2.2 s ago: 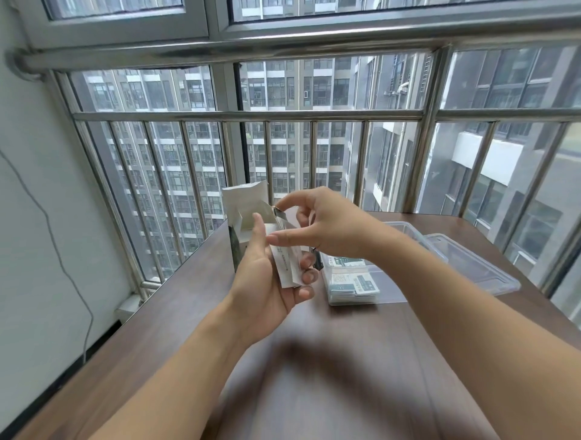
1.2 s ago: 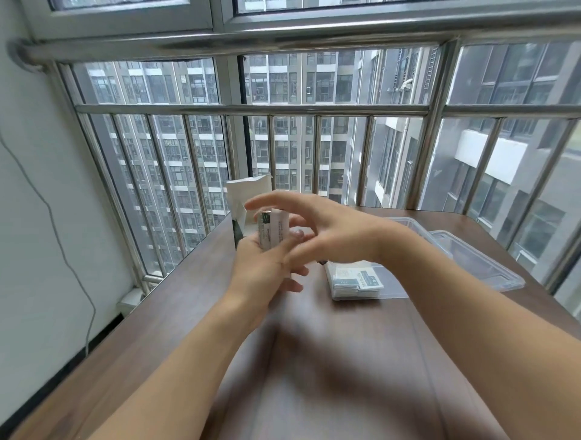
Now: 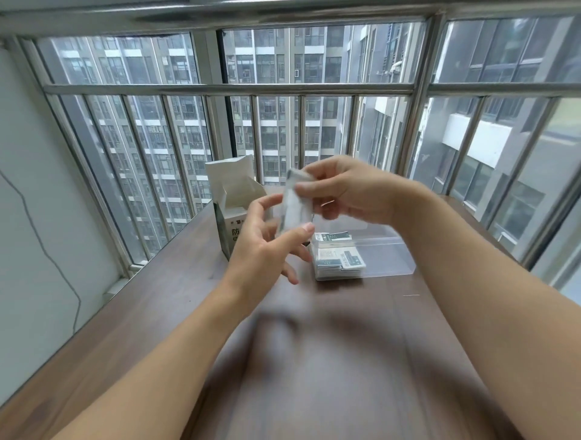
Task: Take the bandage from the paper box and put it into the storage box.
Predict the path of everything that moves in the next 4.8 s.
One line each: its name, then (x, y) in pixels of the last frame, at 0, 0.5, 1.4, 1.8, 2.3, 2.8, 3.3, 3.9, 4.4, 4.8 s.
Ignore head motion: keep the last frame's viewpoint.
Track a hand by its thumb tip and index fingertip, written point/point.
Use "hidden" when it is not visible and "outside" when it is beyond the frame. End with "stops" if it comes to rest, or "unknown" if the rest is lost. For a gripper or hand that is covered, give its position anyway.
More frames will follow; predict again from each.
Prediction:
bunch of wrapped bandages: (297, 205) (352, 229) (342, 245) (344, 245) (342, 248) (343, 248) (343, 249) (344, 247) (343, 241) (351, 229)
left hand: (310, 226)/(290, 200) (332, 263)/(326, 235) (330, 264)/(325, 233) (329, 264)/(324, 231) stops
right hand: (298, 195)/(296, 200) (349, 222)/(345, 216) (334, 257)/(327, 228) (342, 243)/(343, 231) (330, 240)/(351, 237) (333, 236)/(351, 232) (333, 239)/(352, 228) (338, 237)/(358, 232) (346, 237)/(357, 229) (353, 225)/(354, 219)

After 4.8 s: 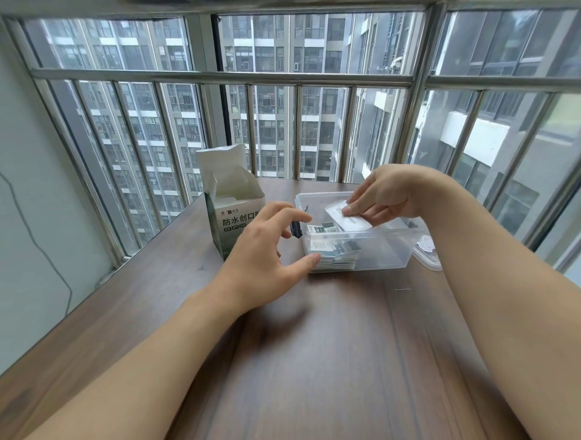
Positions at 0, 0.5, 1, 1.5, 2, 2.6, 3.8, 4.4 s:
green and white paper box: (235, 209) (235, 209) (235, 209) (235, 209) (235, 209) (242, 202) (250, 204) (252, 205)
bunch of wrapped bandages: (344, 221) (326, 237) (331, 240) (330, 241) stops
left hand: (319, 255)/(315, 220) (319, 256)/(313, 219) (319, 256)/(313, 217) (319, 252)/(312, 215) (250, 231)/(185, 176) (259, 231)/(248, 185) (271, 234)/(255, 191) (269, 237)/(256, 193)
right hand: (346, 218)/(348, 212) (314, 224)/(326, 222) (325, 220)/(342, 227) (335, 218)/(338, 225) (262, 176)/(247, 173) (251, 202)/(245, 200) (269, 211)/(267, 215) (273, 203)/(275, 213)

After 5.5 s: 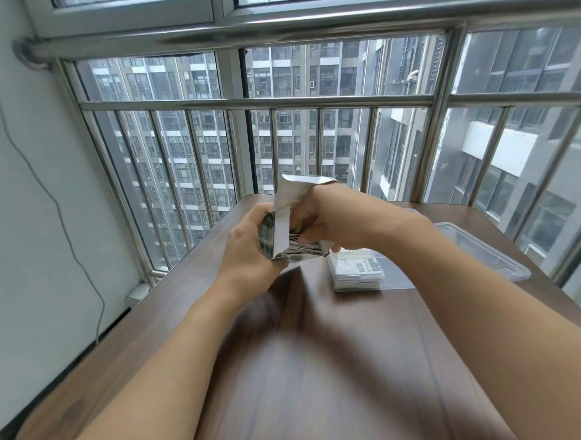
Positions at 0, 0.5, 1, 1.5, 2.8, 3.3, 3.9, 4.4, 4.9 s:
green and white paper box: (283, 228) (282, 227) (282, 229) (271, 235) (262, 227) stops
bunch of wrapped bandages: hidden hidden hidden (298, 190) (315, 247) (309, 242) (305, 232) (369, 192) (398, 256)
left hand: (295, 256)/(289, 214) (300, 257)/(290, 214) (307, 257)/(289, 216) (284, 256)/(253, 214) (338, 254)/(342, 245) (336, 259)/(336, 248) (332, 255)/(320, 238) (343, 242)/(323, 217) (342, 265)/(345, 250)
right hand: (303, 237)/(289, 232) (300, 235)/(302, 238) (303, 222)/(302, 224) (319, 190)/(321, 197) (313, 226)/(290, 213) (319, 217)/(288, 212) (302, 226)/(291, 223) (380, 179)/(366, 173) (396, 236)/(373, 233)

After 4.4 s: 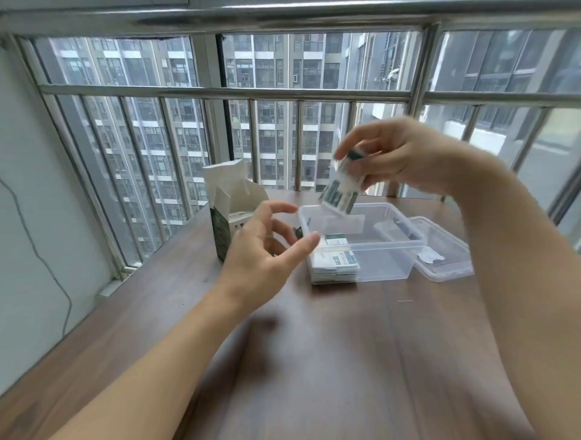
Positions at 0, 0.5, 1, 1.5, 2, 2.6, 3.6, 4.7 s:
green and white paper box: (235, 216) (235, 216) (235, 216) (235, 216) (235, 216) (261, 223) (261, 220) (259, 216)
bunch of wrapped bandages: (343, 185) (373, 249) (367, 257) (363, 260) (367, 265) stops
left hand: (318, 235)/(299, 210) (317, 258)/(321, 243) (314, 260)/(316, 245) (314, 260)/(317, 244) (264, 231)/(176, 181) (275, 258)/(261, 212) (276, 253)/(263, 205) (264, 242)/(261, 207)
right hand: (355, 173)/(342, 166) (371, 230)/(349, 227) (376, 254)/(355, 241) (378, 256)/(355, 242) (279, 198)/(261, 191) (276, 214)/(263, 210) (274, 218)/(276, 217) (266, 208)/(274, 214)

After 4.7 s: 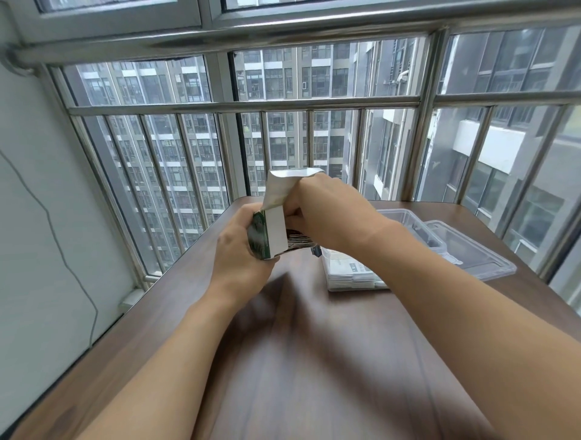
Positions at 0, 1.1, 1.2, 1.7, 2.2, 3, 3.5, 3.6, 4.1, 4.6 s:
green and white paper box: (274, 225) (277, 226) (276, 226) (276, 226) (278, 226) (268, 236) (250, 223) stops
bunch of wrapped bandages: hidden hidden hidden hidden hidden (290, 203) (321, 233) (319, 247) (311, 247) (306, 239)
left hand: (279, 250)/(276, 216) (289, 259)/(275, 218) (289, 258)/(276, 217) (293, 258)/(277, 218) (292, 260)/(277, 218) (283, 266)/(260, 225) (231, 202)/(237, 196) (261, 196)/(279, 207) (302, 215)/(346, 234) (307, 225)/(329, 225)
right hand: (281, 218)/(288, 223) (300, 221)/(299, 227) (288, 219)/(291, 228) (286, 233)/(277, 227) (293, 215)/(292, 225) (303, 187)/(302, 192) (336, 214)/(333, 219) (334, 226)/(325, 230) (311, 224)/(303, 221) (318, 223)/(301, 198)

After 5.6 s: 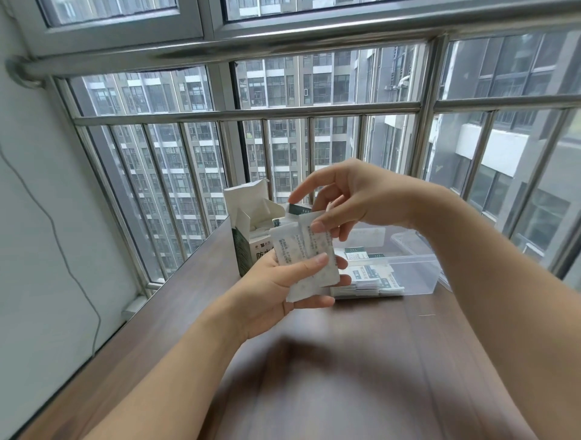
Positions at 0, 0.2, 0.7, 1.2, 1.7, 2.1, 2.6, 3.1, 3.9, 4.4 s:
bunch of wrapped bandages: (305, 254) (305, 253) (289, 249) (277, 242) (287, 248) (283, 246) (288, 248) (296, 248) (393, 242) (387, 259)
left hand: (327, 257)/(338, 246) (330, 263)/(338, 246) (328, 257)/(321, 254) (307, 255)/(306, 253) (322, 260)/(326, 259) (322, 276)/(313, 268) (271, 211)/(308, 254) (280, 210)/(327, 244) (344, 285)/(345, 255) (341, 285)/(342, 256)
right hand: (316, 227)/(294, 203) (312, 224)/(292, 203) (292, 201)/(275, 189) (254, 236)/(274, 236) (287, 254)/(291, 248) (286, 254)/(268, 235) (280, 239)/(280, 235) (295, 243)/(295, 244) (388, 242)/(385, 234) (384, 258)/(384, 255)

